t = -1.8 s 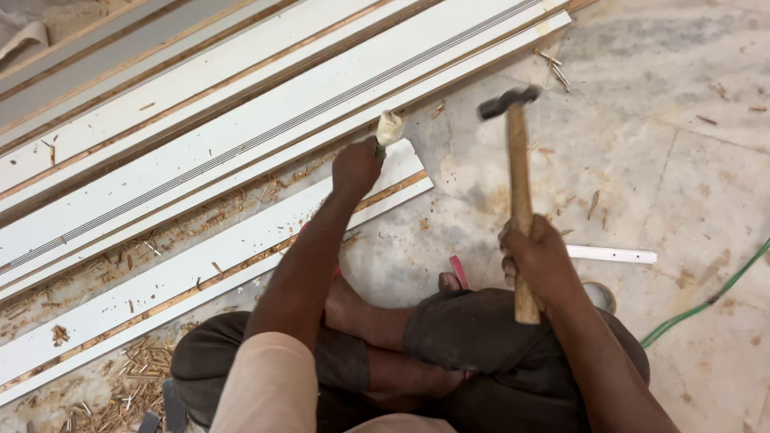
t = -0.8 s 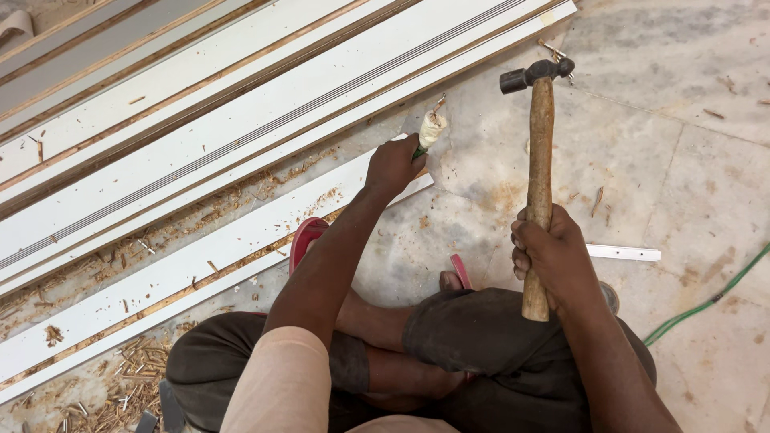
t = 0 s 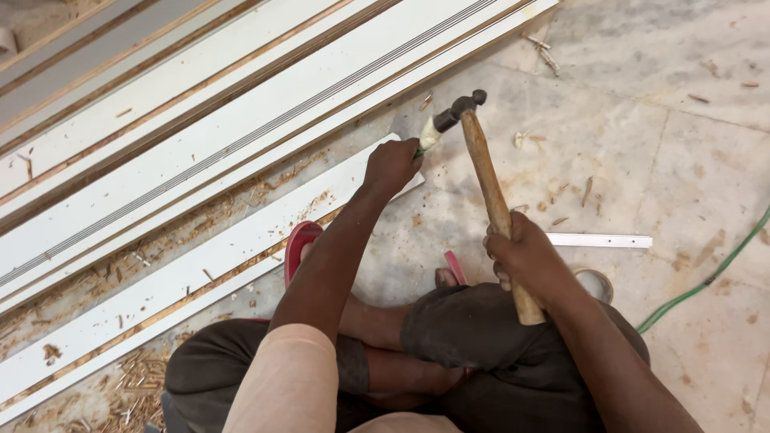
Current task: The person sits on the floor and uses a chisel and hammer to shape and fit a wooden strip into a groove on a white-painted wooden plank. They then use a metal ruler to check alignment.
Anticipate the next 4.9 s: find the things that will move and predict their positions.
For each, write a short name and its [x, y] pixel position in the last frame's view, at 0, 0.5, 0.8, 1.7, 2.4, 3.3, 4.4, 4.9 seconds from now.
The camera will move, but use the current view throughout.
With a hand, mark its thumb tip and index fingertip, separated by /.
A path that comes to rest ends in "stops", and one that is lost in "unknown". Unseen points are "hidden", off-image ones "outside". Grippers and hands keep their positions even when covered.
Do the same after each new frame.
ball-peen hammer with wooden handle: [493, 198] [516, 185] [498, 198] [509, 195] [473, 198] [467, 188] [473, 184] [493, 178]
green chisel with white taped handle: [420, 149] [424, 149] [428, 151] [336, 154] [270, 198] [369, 158] [385, 163] [366, 171]
left hand: [422, 159]/[414, 155] [423, 160]/[417, 157] [424, 162]/[421, 158] [349, 158]/[348, 151] [284, 200]/[280, 200] [377, 166]/[371, 153] [382, 174]/[380, 167] [371, 182]/[365, 172]
right hand: [486, 237]/[492, 235] [504, 226]/[509, 224] [486, 236]/[492, 236] [495, 226]/[497, 228] [466, 233]/[472, 232] [459, 229]/[465, 228] [453, 241]/[458, 239] [475, 218]/[480, 218]

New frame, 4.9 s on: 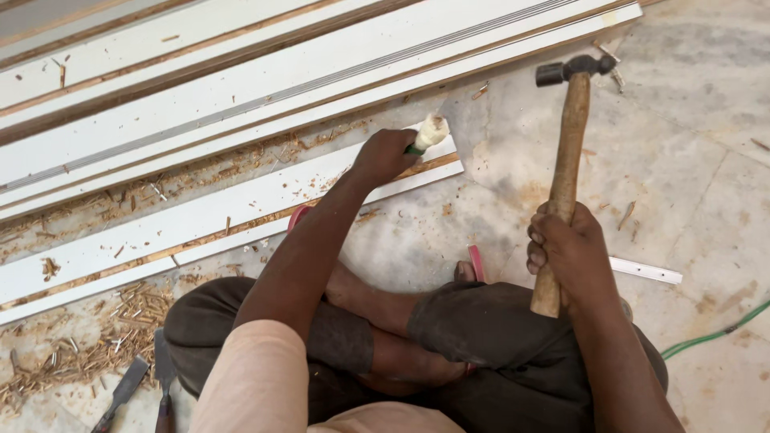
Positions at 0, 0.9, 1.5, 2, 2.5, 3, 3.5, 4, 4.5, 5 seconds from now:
ball-peen hammer with wooden handle: [564, 178] [574, 164] [548, 175] [496, 206] [499, 206] [533, 185] [569, 165] [520, 197] [508, 206] [517, 210]
green chisel with white taped handle: [415, 148] [413, 149] [409, 151] [416, 149] [415, 149] [419, 151] [418, 153] [389, 143] [305, 161] [311, 174]
left hand: [418, 161]/[413, 150] [416, 161]/[411, 152] [413, 159]/[408, 152] [414, 158]/[411, 152] [417, 160]/[413, 151] [418, 160]/[415, 153] [417, 162]/[413, 157] [399, 155]/[390, 147] [323, 161]/[323, 150] [326, 186]/[324, 174]
right hand: [536, 216]/[540, 218] [540, 212]/[545, 210] [517, 229]/[523, 222] [487, 241]/[494, 238] [490, 245]/[493, 243] [518, 228]/[521, 221] [535, 217]/[537, 212] [505, 235]/[509, 236] [497, 241]/[503, 245] [505, 242]/[510, 245]

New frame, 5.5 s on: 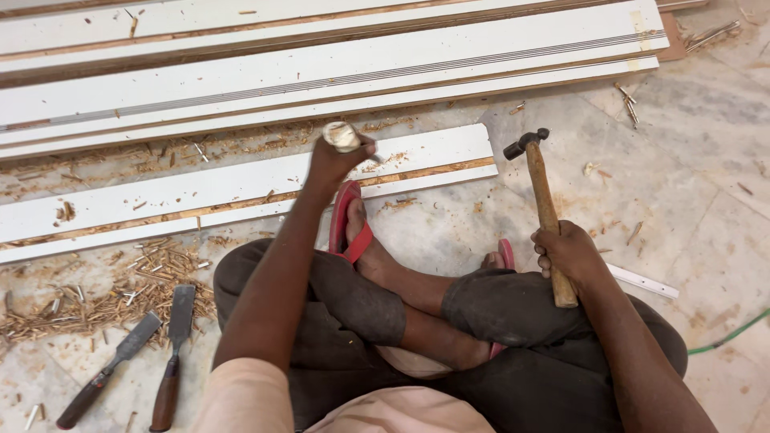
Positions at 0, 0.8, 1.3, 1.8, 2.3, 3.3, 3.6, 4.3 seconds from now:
ball-peen hammer with wooden handle: [545, 210] [537, 214] [554, 204] [562, 213] [566, 208] [549, 201] stops
green chisel with white taped handle: [355, 146] [361, 149] [296, 179] [337, 174] [340, 167] [365, 170] [432, 157] [418, 172]
left hand: [370, 152]/[365, 147] [352, 139]/[338, 118] [268, 181]/[276, 167] [298, 169]/[316, 154] [305, 163]/[324, 147] [336, 160]/[360, 147] [412, 149]/[427, 137] [398, 173]/[415, 152]
right hand: [534, 234]/[538, 240] [532, 236]/[539, 244] [568, 226]/[581, 231] [570, 237]/[590, 237] [576, 235]/[594, 236] [563, 226]/[577, 226] [559, 223]/[573, 222] [560, 222]/[569, 224]

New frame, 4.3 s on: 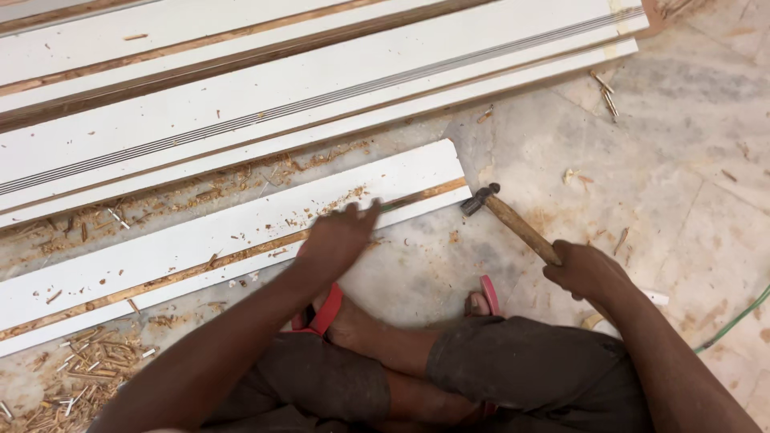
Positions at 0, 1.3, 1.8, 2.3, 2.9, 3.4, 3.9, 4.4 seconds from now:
ball-peen hammer with wooden handle: [534, 243] [508, 260] stops
green chisel with white taped handle: [378, 209] [407, 249] [386, 242] stops
short white metal strip: [644, 296] [607, 287] [518, 175] [472, 155] [419, 172] [422, 167] [370, 194] [418, 177]
left hand: [357, 229]/[374, 200] [420, 252]/[415, 223] [483, 243]/[475, 206] [400, 190]/[408, 173] [376, 191]/[391, 182] [362, 197]/[377, 184] [317, 223]/[320, 214] [368, 220]/[378, 191]
right hand: [547, 267]/[556, 265] [621, 301]/[623, 291] [532, 186]/[537, 177] [490, 157]/[476, 154] [460, 169]/[449, 164] [468, 155]/[485, 152] [412, 183]/[449, 153] [460, 168]/[497, 140]

